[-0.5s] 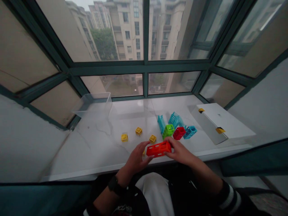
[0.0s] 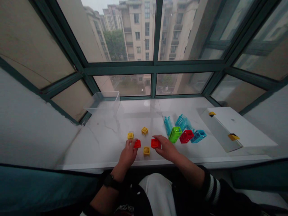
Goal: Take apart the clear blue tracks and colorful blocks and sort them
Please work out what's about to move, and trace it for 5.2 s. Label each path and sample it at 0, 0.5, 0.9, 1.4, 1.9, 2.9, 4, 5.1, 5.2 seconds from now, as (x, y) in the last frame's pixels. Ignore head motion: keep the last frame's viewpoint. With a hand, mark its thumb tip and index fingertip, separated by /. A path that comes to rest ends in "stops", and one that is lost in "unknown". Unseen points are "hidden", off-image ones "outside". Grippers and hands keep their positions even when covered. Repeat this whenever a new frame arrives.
orange-red block: (156, 143) (153, 130) stops
orange-red block: (153, 146) (144, 143) (137, 141) (144, 139) stops
green block: (177, 131) (177, 131) (177, 131) (174, 131) (167, 134) (146, 136) (157, 145) stops
green block: (175, 134) (175, 134) (175, 134) (173, 135) (162, 137) (141, 138) (151, 136) stops
green block: (174, 137) (174, 137) (174, 137) (173, 138) (157, 139) hidden (137, 130) stops
green block: (172, 140) (172, 140) (172, 140) (172, 141) (153, 143) (135, 146) hidden (130, 146) (130, 146)
dark red block: (189, 134) (189, 134) (189, 134) (189, 134) (189, 134) (189, 134) (189, 134) (157, 137) (154, 133)
dark red block: (183, 139) (183, 139) (183, 139) (183, 139) (183, 139) (183, 139) (183, 139) (149, 140) (141, 137)
left hand: (136, 147)/(137, 140) (134, 152)/(135, 143) (141, 141)/(140, 137) (147, 137)/(146, 134) (157, 146)/(155, 135) (139, 144)/(136, 136) (131, 135)/(130, 134) (150, 143)/(149, 135) (142, 139)/(141, 133)
right hand: (157, 148)/(152, 138) (154, 132)/(154, 128) (152, 133)/(153, 127) (175, 135)/(172, 127) (165, 138)/(162, 130) (142, 141)/(141, 133) (157, 148)/(154, 141) (158, 140)/(155, 133) (155, 137)/(154, 130)

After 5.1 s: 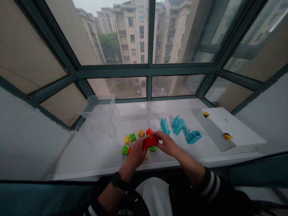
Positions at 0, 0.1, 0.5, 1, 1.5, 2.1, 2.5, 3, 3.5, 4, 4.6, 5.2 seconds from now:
yellow block: (127, 140) (127, 140) (127, 140) (127, 140) (127, 140) (127, 140) (127, 140) (127, 140) (127, 140) (127, 140) (127, 140) (117, 138)
yellow block: (141, 134) (141, 134) (141, 134) (141, 134) (141, 134) (141, 134) (141, 134) (141, 134) (141, 134) (141, 134) (141, 134) (128, 132)
yellow block: (156, 140) (156, 140) (156, 140) (156, 140) (156, 140) (156, 140) (156, 140) (156, 140) (156, 140) (156, 140) (156, 140) (142, 138)
orange-red block: (149, 132) (149, 132) (149, 132) (149, 132) (149, 132) (149, 132) (149, 132) (149, 132) (149, 132) (149, 132) (149, 132) (135, 132)
orange-red block: (129, 151) (129, 151) (129, 151) (129, 151) (129, 151) (129, 151) (129, 151) (129, 151) (129, 151) (129, 151) (124, 154) (120, 156)
green block: (148, 139) (148, 139) (148, 139) (148, 139) (148, 139) (148, 139) (148, 139) (148, 139) (148, 139) (145, 138) (121, 142) (121, 142)
green block: (133, 137) (133, 137) (133, 137) (133, 137) (133, 137) (133, 137) (133, 137) (133, 137) (133, 137) (132, 132) (127, 133) (121, 134)
green block: (126, 150) (126, 150) (126, 150) (126, 150) (126, 150) (126, 150) (126, 150) (126, 150) (126, 150) (126, 150) (126, 150) (113, 155)
dark red block: (154, 140) (151, 136) (144, 135) (141, 136) (141, 136) (141, 136) (141, 136) (141, 136) (141, 136) (141, 136) (134, 136) (127, 137)
dark red block: (146, 143) (138, 140) (134, 145) (141, 145) (136, 146) (134, 147) (134, 147) (134, 147) (134, 147) (134, 147) (132, 146) (122, 150)
blue block: (189, 140) (189, 140) (189, 140) (189, 140) (176, 148) (130, 136) (135, 139) (135, 139) (135, 139) (134, 139) (127, 140) (120, 141)
blue block: (194, 137) (194, 137) (194, 137) (194, 137) (181, 144) (146, 140) (147, 141) (132, 134) (123, 144) (120, 145) (116, 147) (108, 151)
blue block: (198, 134) (198, 134) (198, 134) (198, 134) (187, 140) (152, 136) (152, 138) (153, 138) (146, 145) (145, 146) (120, 149) (120, 149)
left hand: (147, 147)/(146, 138) (139, 143)/(138, 136) (134, 143)/(133, 135) (146, 147)/(143, 140) (140, 148)/(138, 142) (133, 134)/(132, 131) (134, 135)/(133, 131) (133, 137)/(129, 132) (122, 143)/(122, 141) (132, 137)/(131, 133) (136, 147)/(134, 137) (144, 145)/(145, 139)
right hand: (155, 143)/(152, 136) (152, 140)/(151, 133) (145, 138)/(145, 133) (174, 130)/(173, 126) (181, 141)/(181, 135) (148, 140)/(150, 130) (148, 143)/(149, 134) (149, 141)/(152, 132) (149, 143)/(149, 135) (145, 143)/(145, 135) (153, 137)/(151, 131) (168, 139)/(165, 135)

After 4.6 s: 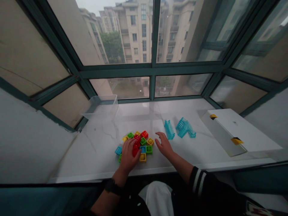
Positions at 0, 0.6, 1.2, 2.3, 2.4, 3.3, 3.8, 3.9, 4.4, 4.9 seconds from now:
yellow block: (125, 139) (120, 140) (108, 142) stops
yellow block: (137, 134) (131, 134) (121, 137) stops
yellow block: (150, 142) (146, 141) (132, 143) stops
orange-red block: (144, 135) (139, 134) (128, 138) stops
orange-red block: (129, 158) (123, 159) (108, 163) stops
green block: (130, 136) (124, 136) (113, 138) stops
green block: (120, 158) (116, 159) (100, 163) stops
dark red block: (137, 139) (130, 139) (117, 143) stops
dark red block: (135, 149) (125, 153) (111, 156) stops
blue block: (130, 143) (123, 144) (110, 147) stops
blue block: (119, 151) (111, 154) (97, 156) stops
clear blue straight track: (169, 130) (169, 130) (168, 128) (154, 149) (155, 149) (150, 150) (153, 151) (153, 150) (157, 150) (158, 150)
clear blue track: hidden hidden hidden (157, 146) (158, 147) (160, 146) (159, 147) (161, 145) (162, 153) (156, 140)
left hand: (140, 150)/(138, 141) (147, 148)/(148, 142) (134, 151)/(134, 144) (152, 153)/(150, 147) (152, 153)/(151, 148) (147, 151)/(148, 153) (150, 151)/(152, 153) (149, 150)/(151, 152) (156, 145)/(156, 147) (156, 139)/(158, 141)
right hand: (157, 140)/(155, 134) (173, 143)/(170, 139) (168, 132)/(170, 124) (157, 154)/(155, 143) (159, 155)/(157, 144) (160, 153)/(159, 143) (160, 153)/(159, 143) (162, 152)/(162, 142) (164, 150)/(161, 145) (160, 146)/(158, 138)

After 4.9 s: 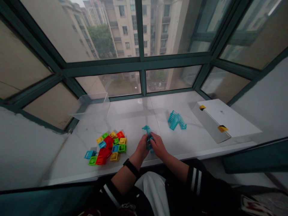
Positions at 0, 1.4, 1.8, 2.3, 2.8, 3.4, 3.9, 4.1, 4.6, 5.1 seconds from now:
clear blue track: (148, 134) (133, 135) (133, 135) (133, 135) hidden hidden hidden hidden hidden hidden
clear blue curved tracks: (173, 120) (159, 125) (143, 140) (145, 142) (149, 136) (142, 135) (143, 135) (142, 135) (141, 134) (146, 138)
left hand: (148, 134)/(150, 135) (157, 121)/(156, 120) (142, 137)/(143, 136) (141, 137)/(141, 138) (146, 138)/(141, 132) (143, 138)/(138, 129) (141, 136)/(139, 134) (140, 135)/(138, 134) (138, 134)/(137, 130) (142, 139)/(143, 135)
right hand: (152, 140)/(150, 133) (159, 122)/(159, 120) (144, 141)/(144, 134) (152, 138)/(149, 130) (156, 135)/(155, 129) (145, 137)/(141, 128) (146, 135)/(146, 131) (146, 135)/(145, 133) (142, 134)/(142, 130) (151, 127)/(151, 124)

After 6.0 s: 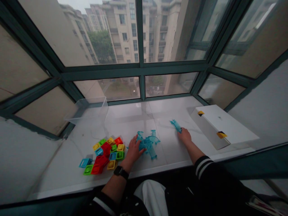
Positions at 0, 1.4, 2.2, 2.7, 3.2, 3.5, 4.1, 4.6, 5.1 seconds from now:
clear blue curved tracks: (147, 143) (140, 144) (140, 142) (135, 146) stops
clear blue wavy track: (176, 125) (142, 142) hidden hidden hidden hidden hidden hidden hidden
left hand: (144, 149)/(142, 142) (140, 151)/(133, 142) (137, 144)/(134, 136) (131, 145)/(131, 139) (128, 145)/(128, 139) (124, 161)/(123, 169) (124, 155)/(123, 150) (129, 145)/(127, 138) (131, 145)/(131, 139)
right hand: (178, 132)/(179, 129) (146, 147)/(145, 142) (144, 142)/(146, 135) (140, 147)/(141, 137) (155, 144)/(154, 138) (165, 154)/(163, 150) (163, 154)/(161, 149) (150, 142)/(148, 136) (145, 143)/(144, 138)

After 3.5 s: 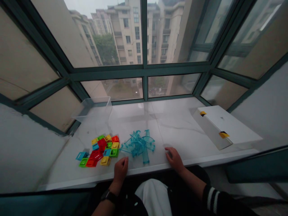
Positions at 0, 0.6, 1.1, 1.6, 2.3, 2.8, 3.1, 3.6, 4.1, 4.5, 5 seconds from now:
clear blue curved tracks: (139, 144) (139, 144) (139, 144) (140, 145) (151, 145) (149, 148) stops
left hand: (127, 158)/(127, 166) (128, 152)/(127, 148) (132, 143)/(131, 137) (134, 143)/(134, 137) (146, 144)/(145, 138) (132, 151)/(132, 145) (136, 155)/(135, 147) (148, 155)/(149, 145) (138, 143)/(138, 138) (134, 143)/(133, 137) (139, 146)/(136, 138)
right hand: (167, 153)/(165, 149) (166, 153)/(163, 149) (152, 141)/(151, 135) (148, 142)/(147, 137) (157, 144)/(156, 138) (163, 142)/(162, 138) (154, 147)/(150, 143) (156, 143)/(154, 141) (155, 147)/(153, 146) (153, 152)/(151, 141) (157, 148)/(156, 141)

